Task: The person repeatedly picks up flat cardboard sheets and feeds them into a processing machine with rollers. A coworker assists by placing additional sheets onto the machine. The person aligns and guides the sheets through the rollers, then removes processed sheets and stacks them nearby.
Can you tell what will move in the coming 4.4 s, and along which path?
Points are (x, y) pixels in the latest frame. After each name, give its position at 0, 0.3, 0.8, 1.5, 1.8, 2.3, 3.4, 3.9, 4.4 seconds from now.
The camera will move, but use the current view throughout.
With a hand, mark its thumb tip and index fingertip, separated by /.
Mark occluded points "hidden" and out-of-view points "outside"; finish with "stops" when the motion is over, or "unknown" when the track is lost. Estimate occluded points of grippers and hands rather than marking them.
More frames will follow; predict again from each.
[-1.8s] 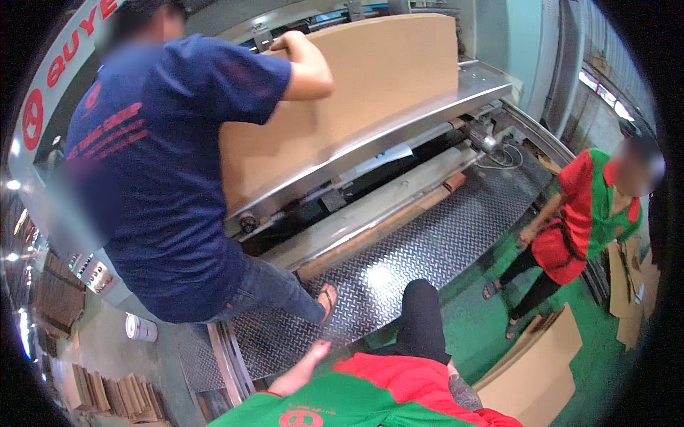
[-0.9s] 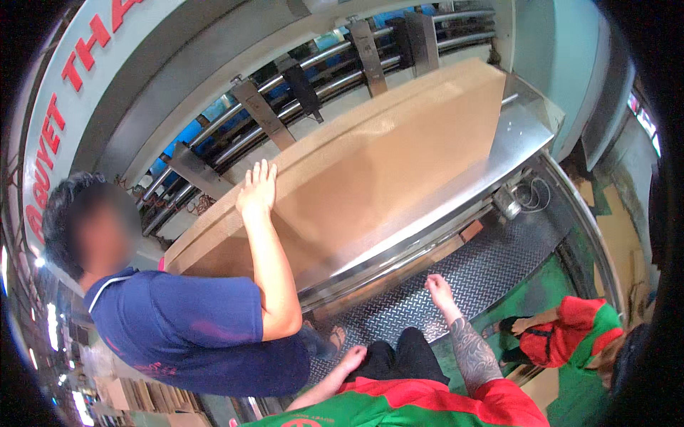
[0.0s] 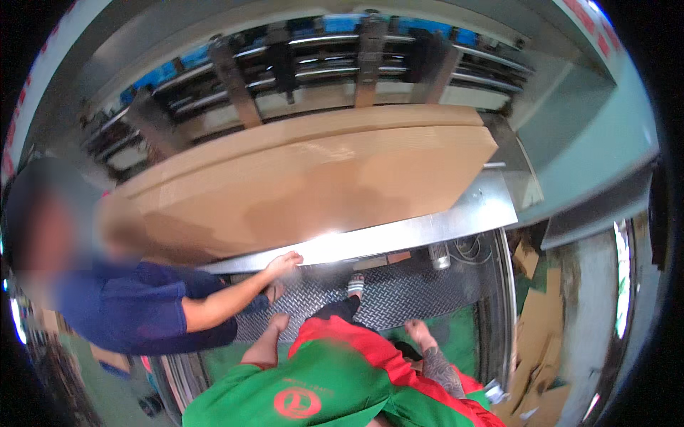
flat brown cardboard sheet: hidden hidden (374, 127) (374, 127) (374, 127) (349, 146) (337, 138) (333, 155) (333, 155)
left hand: (293, 314)/(289, 316) (340, 284)/(337, 285) (355, 316)/(351, 325) (412, 319)/(410, 323) (442, 344)/(448, 348) (470, 348)/(473, 348) (463, 315)/(463, 316) (469, 317)/(470, 318) (462, 310)/(461, 313)
right hand: (405, 323)/(406, 324) (455, 256)/(452, 260) (472, 250)/(473, 247) (470, 221)/(477, 210) (447, 166)/(445, 165) (412, 160)/(411, 165) (412, 137)/(406, 137) (436, 172)/(432, 166) (471, 204)/(464, 190)

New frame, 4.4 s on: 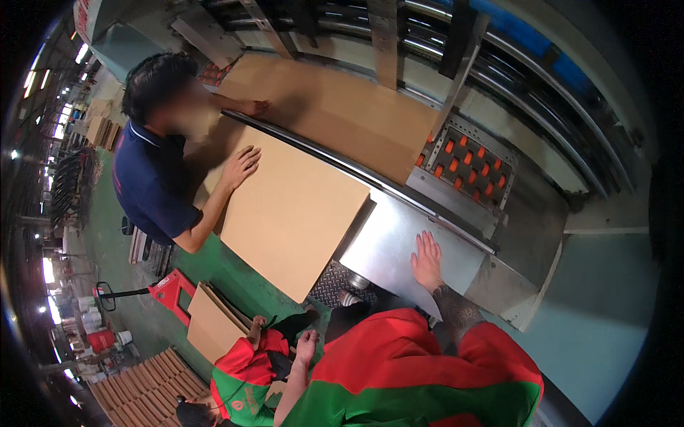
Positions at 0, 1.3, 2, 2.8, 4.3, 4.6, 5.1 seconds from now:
left hand: (314, 331)/(316, 333) (324, 346)/(328, 347) (325, 346)/(328, 347) (323, 338)/(325, 338) stops

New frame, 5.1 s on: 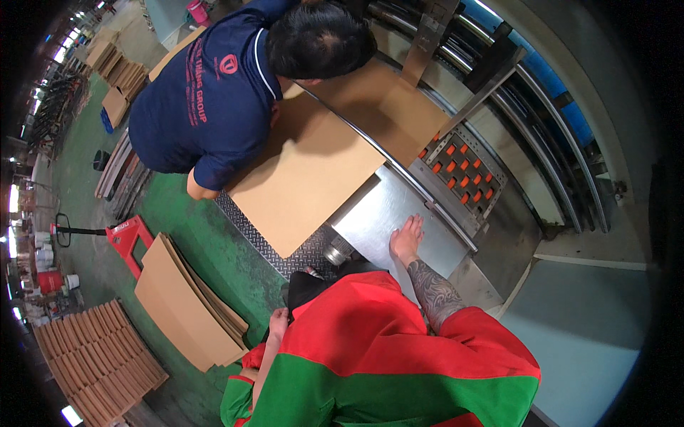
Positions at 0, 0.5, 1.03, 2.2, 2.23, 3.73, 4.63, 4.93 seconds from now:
left hand: (286, 308)/(288, 309) (289, 310)/(289, 311) (290, 310)/(291, 312) (295, 311)/(296, 313) (295, 311)/(296, 313) (273, 323)/(279, 325) (212, 307)/(217, 310) (186, 270)/(190, 273)
right hand: (397, 233)/(413, 217) (398, 233)/(413, 216) (398, 232)/(413, 216) (400, 231)/(415, 215) (400, 231)/(415, 215) (313, 271)/(319, 260) (225, 239)/(228, 231) (222, 231)/(228, 220)

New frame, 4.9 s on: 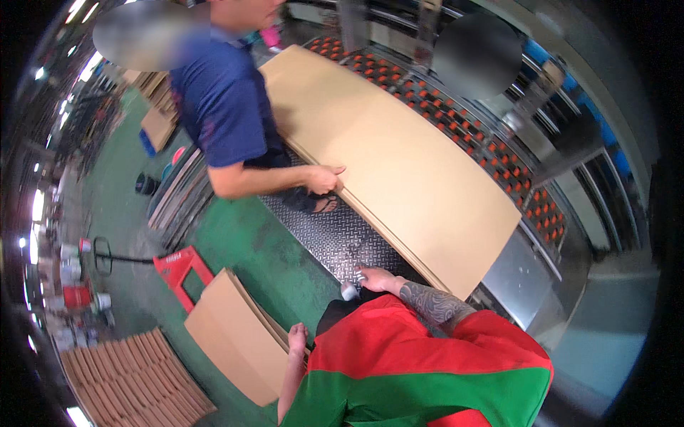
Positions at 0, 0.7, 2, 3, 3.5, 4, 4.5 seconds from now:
stack of brown cardboard sheets: (385, 160) (385, 160) (409, 141) (371, 142) (374, 156) (367, 166) (405, 164)
left hand: (302, 323)/(305, 325) (314, 285)/(314, 290) (434, 237)/(419, 224) (541, 216)/(533, 210) (541, 220)/(535, 211) (550, 227)/(541, 203) (423, 202)/(408, 193)
right hand: (360, 283)/(360, 271) (480, 297)/(477, 308) (536, 243)/(556, 212) (494, 244)/(523, 220) (486, 254)/(505, 229) (491, 258)/(502, 238) (510, 241)/(515, 231)

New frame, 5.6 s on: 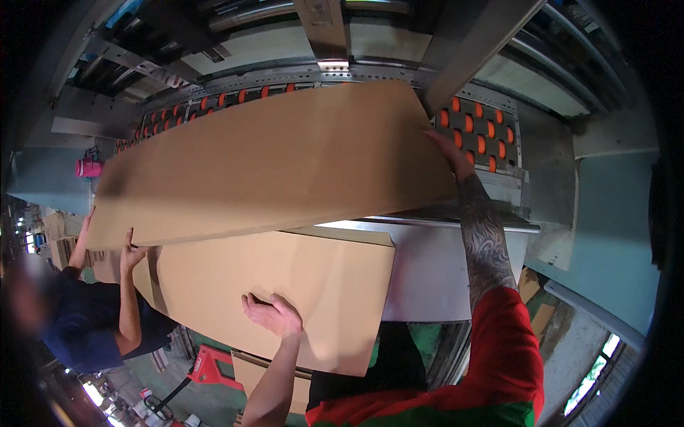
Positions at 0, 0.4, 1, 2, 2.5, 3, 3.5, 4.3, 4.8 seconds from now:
stack of brown cardboard sheets: (273, 165) (280, 140) (279, 130) (291, 130) (281, 127) (260, 133) stops
stack of brown cardboard sheets: (251, 294) (251, 294) (251, 294) (251, 294) (251, 294) (251, 294) (251, 294) (233, 279) (233, 292)
left hand: (273, 296)/(248, 297) (273, 298)/(248, 298) (274, 296)/(249, 298) (272, 293)/(248, 295) (274, 294)/(250, 293) (279, 287)/(253, 288) (277, 348)/(256, 347) (296, 344)/(313, 323) (303, 359)/(320, 337)
right hand: (429, 131)/(421, 133) (423, 121)/(416, 126) (412, 128)/(416, 130) (405, 193)/(414, 168) (399, 198)/(414, 170) (449, 246)/(458, 229) (400, 288)/(409, 273) (376, 287)/(384, 277) (377, 291)/(379, 272)

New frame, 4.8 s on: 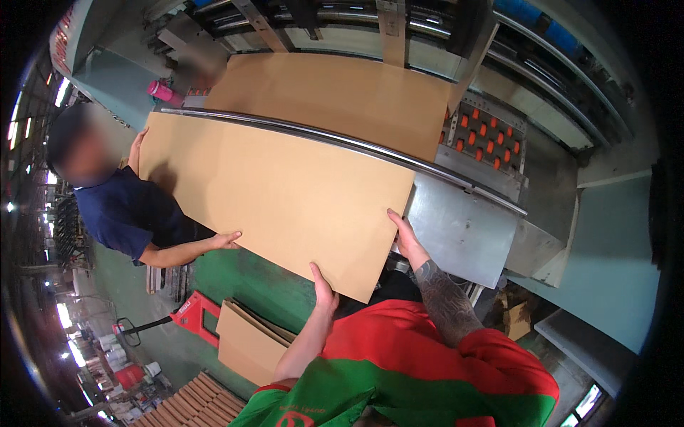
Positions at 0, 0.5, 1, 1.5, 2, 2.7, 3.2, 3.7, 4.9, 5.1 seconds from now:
stack of brown cardboard sheets: (273, 197) (284, 149) (317, 118) (320, 152) (317, 141) (312, 150) (329, 106) (329, 113) (350, 102) (352, 104)
left hand: (310, 265)/(328, 259) (309, 226)/(338, 213) (316, 188)/(308, 184) (342, 140)/(334, 110) (329, 165)/(337, 107) (329, 160)/(337, 107) (366, 80)/(366, 53) (349, 168)/(341, 173) (321, 120)/(331, 123) (318, 115)/(328, 123)
right hand: (389, 211)/(392, 211) (403, 151)/(413, 140) (434, 182)/(440, 161) (419, 215)/(458, 165) (426, 214)/(458, 169) (416, 210)/(433, 179) (432, 180)/(436, 159) (440, 142)/(434, 148) (445, 149)/(453, 159) (440, 148)/(436, 146)

